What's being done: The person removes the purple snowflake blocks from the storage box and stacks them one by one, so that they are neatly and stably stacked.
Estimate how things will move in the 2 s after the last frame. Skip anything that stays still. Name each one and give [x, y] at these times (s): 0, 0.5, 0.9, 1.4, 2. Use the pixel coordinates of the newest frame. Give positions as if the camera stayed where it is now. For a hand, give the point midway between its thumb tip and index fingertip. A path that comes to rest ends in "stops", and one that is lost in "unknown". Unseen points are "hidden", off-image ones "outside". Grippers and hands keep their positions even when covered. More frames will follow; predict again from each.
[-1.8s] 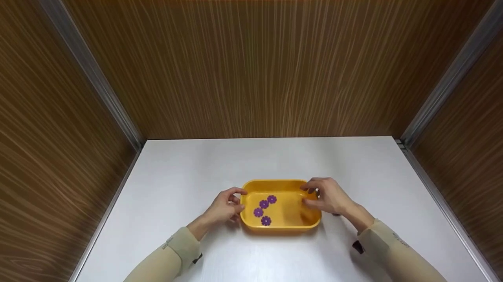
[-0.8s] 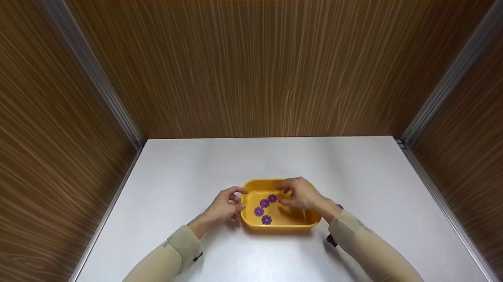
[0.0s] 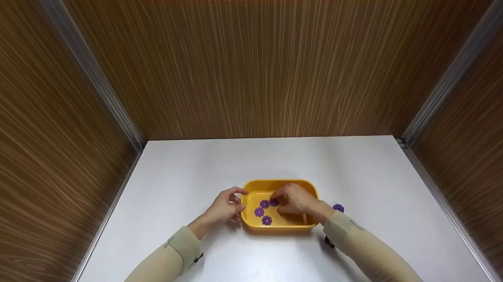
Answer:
purple snowflake block: [274, 202] [274, 206] [275, 207] [278, 205] [290, 201]
right hand: [277, 202] [277, 204] [277, 205] [280, 205] [291, 201]

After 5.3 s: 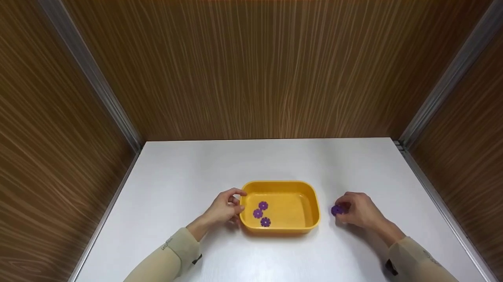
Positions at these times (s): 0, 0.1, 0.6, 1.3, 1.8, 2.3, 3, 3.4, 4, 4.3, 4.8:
right hand: [339, 209] [339, 209] [340, 209] [327, 195] [299, 198] [282, 202] [272, 210] [269, 214] [267, 219] stops

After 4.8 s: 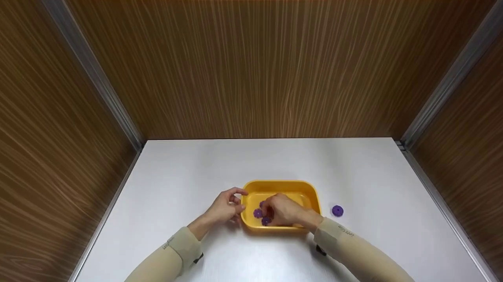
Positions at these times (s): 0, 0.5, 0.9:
right hand: [267, 220] [269, 217] [273, 209]

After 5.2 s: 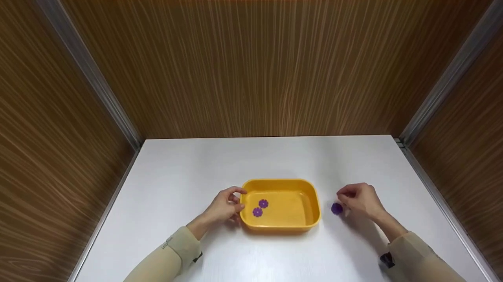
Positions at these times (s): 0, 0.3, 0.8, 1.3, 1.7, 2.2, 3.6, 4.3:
purple snowflake block: [263, 204] [263, 204] [263, 204] [263, 204] [263, 204] [263, 204] [269, 206] [276, 202]
right hand: [342, 195] [326, 193] [297, 197] [280, 197] [271, 199] [267, 205] [271, 207] [278, 201]

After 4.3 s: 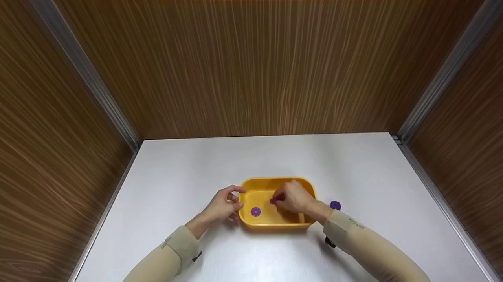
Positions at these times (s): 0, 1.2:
purple snowflake block: [274, 201] [306, 188]
right hand: [276, 199] [311, 183]

